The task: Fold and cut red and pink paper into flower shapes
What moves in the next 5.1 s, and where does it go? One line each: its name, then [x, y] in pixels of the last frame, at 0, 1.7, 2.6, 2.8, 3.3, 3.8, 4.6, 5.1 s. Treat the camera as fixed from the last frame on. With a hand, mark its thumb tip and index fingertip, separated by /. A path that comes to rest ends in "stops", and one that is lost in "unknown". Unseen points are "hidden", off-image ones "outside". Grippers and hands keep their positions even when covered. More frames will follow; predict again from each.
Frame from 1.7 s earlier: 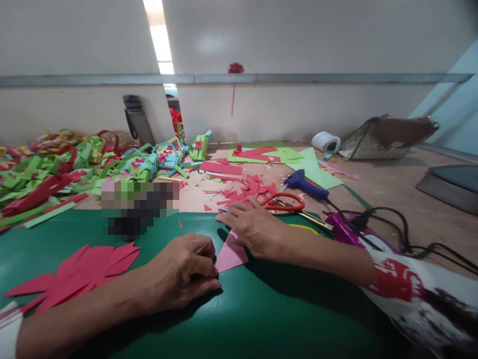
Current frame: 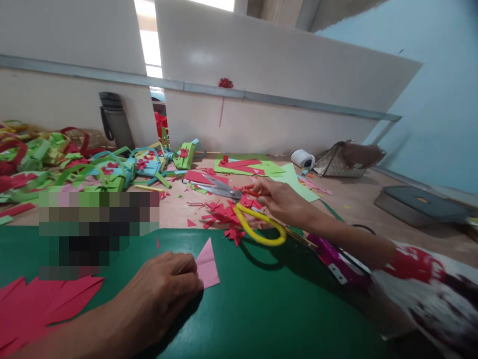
scissors with red and yellow handles: [242, 200] [211, 204] stops
long gold and black craft knife: [300, 238] [254, 261] [245, 278] [247, 279] [244, 281] [241, 288] [235, 275] [235, 271]
left hand: [198, 283]/[194, 303] [197, 286]/[205, 289] [192, 285]/[206, 292] [194, 284]/[206, 292] [196, 284]/[207, 291] [197, 283]/[206, 291] [197, 283]/[206, 289] [207, 279]/[214, 278]
right hand: [256, 200]/[250, 195] [263, 264]/[254, 269] [265, 275]/[246, 281] [268, 275]/[248, 283] [273, 281]/[245, 286] [273, 293]/[241, 293] [261, 272]/[236, 281] [255, 264]/[234, 272]

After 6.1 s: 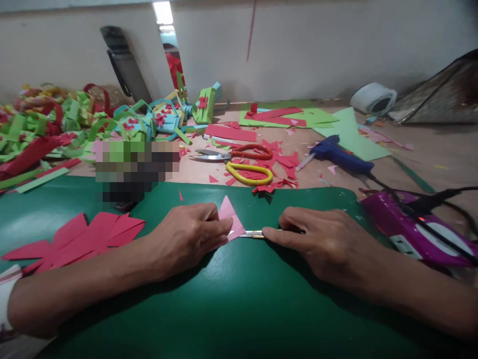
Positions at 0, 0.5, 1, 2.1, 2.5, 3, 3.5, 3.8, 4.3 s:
long gold and black craft knife: [263, 234] [267, 239] [261, 240] [252, 244] [251, 244] [253, 246] [252, 250] [252, 253] [247, 251]
left hand: [225, 234]/[224, 238] [224, 232]/[227, 233] [224, 232]/[226, 235] [210, 229]/[215, 255] [214, 242]/[218, 256] [215, 240]/[220, 256] [215, 246]/[217, 257] [215, 246]/[218, 256] [218, 242]/[217, 257]
right hand: [295, 234]/[267, 240] [304, 240]/[270, 242] [299, 244]/[267, 245] [290, 240]/[257, 246] [289, 239]/[256, 245] [289, 244]/[259, 249] [291, 247]/[259, 251] [290, 248]/[256, 253] [284, 247]/[254, 255]

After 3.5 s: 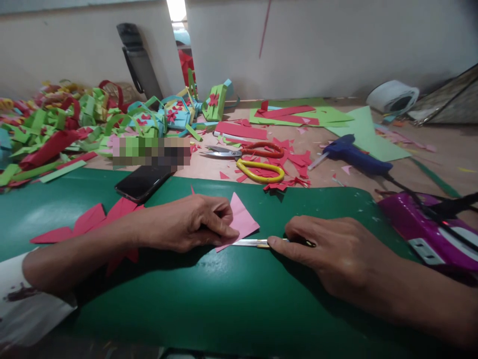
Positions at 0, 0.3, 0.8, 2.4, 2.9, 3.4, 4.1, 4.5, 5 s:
pink paper sheet: [241, 220] [243, 222] [242, 222] [240, 218] [240, 223] [241, 217] [252, 216] [240, 203] [246, 223]
long gold and black craft knife: [268, 243] [268, 246] [263, 244] hidden [348, 209] stops
left hand: [227, 240]/[229, 251] [228, 239]/[230, 250] [231, 236]/[229, 250] [231, 242]/[226, 252] [232, 233]/[246, 221] [241, 231]/[239, 221] [259, 213]/[246, 226] [238, 197]/[234, 212] [225, 193]/[220, 211]

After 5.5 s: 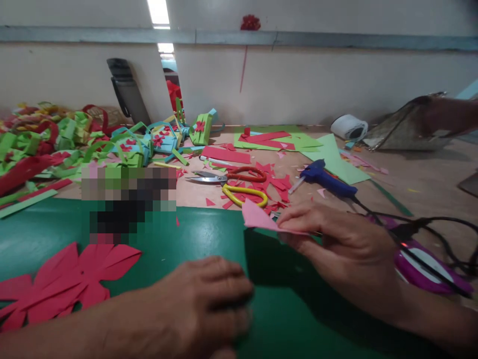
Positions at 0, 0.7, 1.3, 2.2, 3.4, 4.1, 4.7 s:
pink paper sheet: [263, 219] [237, 276] [232, 265] [230, 263] [232, 262] [232, 263] [234, 266]
left hand: [236, 325]/[245, 317] [220, 282]/[226, 296] [217, 261]/[218, 281] [219, 302]/[236, 287] [225, 288]/[240, 280] [225, 287]/[243, 279] [222, 296]/[239, 280]
right hand: [282, 229]/[283, 238] [259, 281]/[249, 295] [246, 258]/[241, 263] [246, 253]/[242, 258] [256, 255]/[244, 235] [255, 256]/[244, 238] [268, 282]/[256, 283]

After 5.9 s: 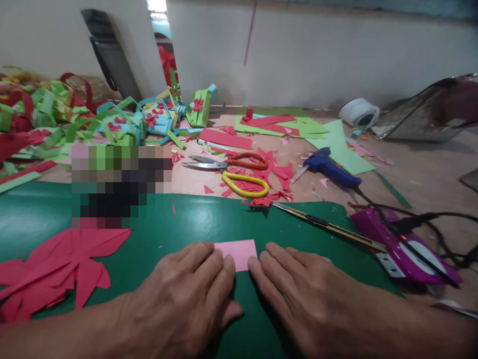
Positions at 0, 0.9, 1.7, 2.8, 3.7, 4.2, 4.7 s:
pink paper sheet: [234, 254] [228, 224] [236, 247] [245, 257] stops
left hand: [243, 302]/[232, 279] [235, 211]/[227, 227] [240, 225]/[238, 240] [261, 255]/[269, 265] [258, 256]/[266, 262] [259, 258]/[268, 269] [249, 248]/[250, 275]

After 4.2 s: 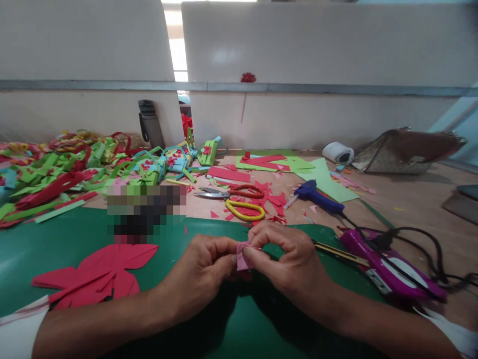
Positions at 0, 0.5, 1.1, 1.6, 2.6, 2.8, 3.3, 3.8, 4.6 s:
pink paper sheet: [243, 256] [242, 258] [251, 242] [249, 245] [245, 249] [246, 248] [246, 256] [248, 250] [246, 242]
left hand: [251, 256]/[260, 269] [244, 249]/[246, 274] [243, 258]/[242, 253] [243, 252]/[244, 250] [249, 252]/[248, 256] [246, 251]/[246, 259] [243, 253]/[244, 266] [240, 247]/[240, 262] [250, 254]/[240, 262]
right hand: [248, 246]/[258, 261] [248, 248]/[256, 261] [252, 232]/[256, 244] [250, 239]/[255, 250] [250, 245]/[252, 255] [249, 245]/[253, 257] [248, 248]/[252, 261] [244, 256]/[250, 273] [250, 257]/[244, 261]

